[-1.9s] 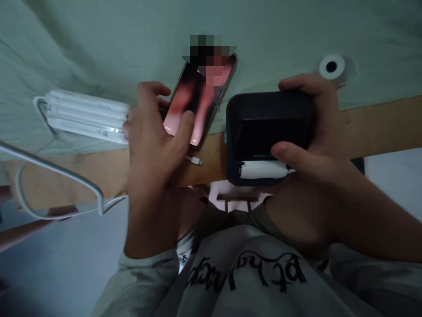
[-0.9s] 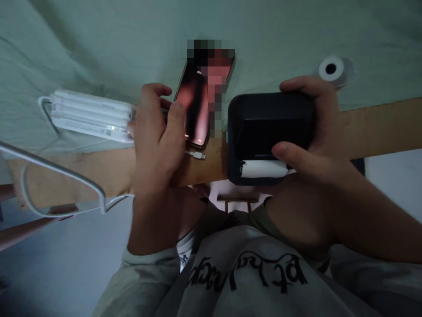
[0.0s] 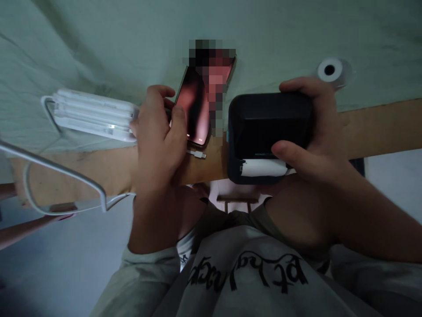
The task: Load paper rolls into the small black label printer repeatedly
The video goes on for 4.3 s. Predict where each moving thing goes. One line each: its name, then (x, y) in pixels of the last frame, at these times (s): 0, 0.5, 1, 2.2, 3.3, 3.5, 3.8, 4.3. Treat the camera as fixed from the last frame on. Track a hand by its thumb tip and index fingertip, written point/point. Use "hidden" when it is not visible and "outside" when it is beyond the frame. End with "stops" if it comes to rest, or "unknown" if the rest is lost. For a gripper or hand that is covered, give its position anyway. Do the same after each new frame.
left hand: (174, 115)/(175, 94) (214, 132)/(183, 72) (203, 130)/(182, 81) (192, 148)/(184, 82) (194, 145)/(191, 84) (196, 140)/(194, 91) (190, 148)/(191, 90) (193, 139)/(196, 103)

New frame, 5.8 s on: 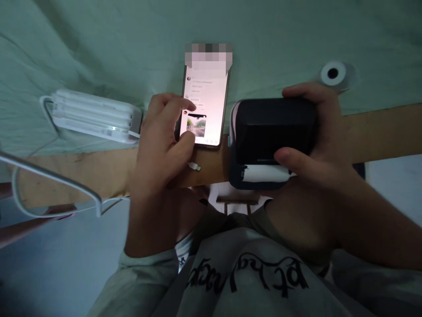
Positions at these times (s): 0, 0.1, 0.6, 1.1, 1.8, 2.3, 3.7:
left hand: (190, 135)/(198, 112) (189, 134)/(196, 115) (186, 129)/(198, 105) (176, 129)/(185, 97) (180, 126)/(183, 95) (180, 115)/(181, 93) (225, 131)/(193, 63)

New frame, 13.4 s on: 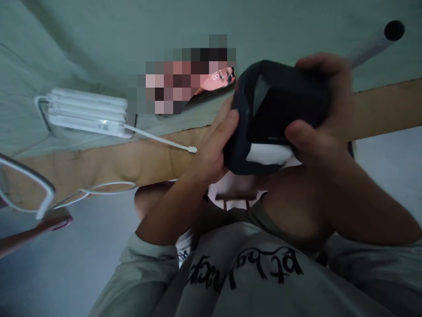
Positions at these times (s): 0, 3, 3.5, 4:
small black label printer: (274, 116) (259, 106) (263, 102) (261, 107)
thick white paper roll: (268, 154) (306, 71) stops
thin white paper roll: (373, 46) (375, 43) (341, 61) (290, 88)
left hand: (237, 107)/(253, 104) (247, 109)/(247, 98) (251, 104)/(247, 95) (253, 109)/(248, 92)
right hand: (285, 139)/(293, 68) (338, 83)/(372, 22) unknown

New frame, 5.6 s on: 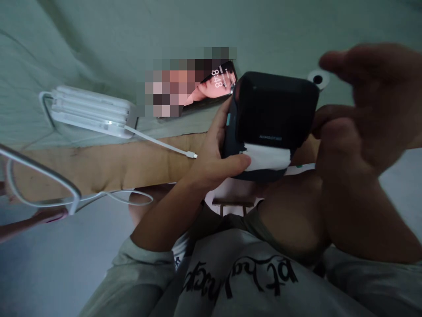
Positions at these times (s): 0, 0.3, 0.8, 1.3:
small black label printer: (269, 125) (275, 130) (273, 125) (275, 133)
thin white paper roll: (267, 158) (262, 170) (259, 163) (261, 163)
left hand: (256, 158)/(242, 96) (267, 156)/(258, 104) (255, 137)/(259, 117) (267, 142)/(262, 125)

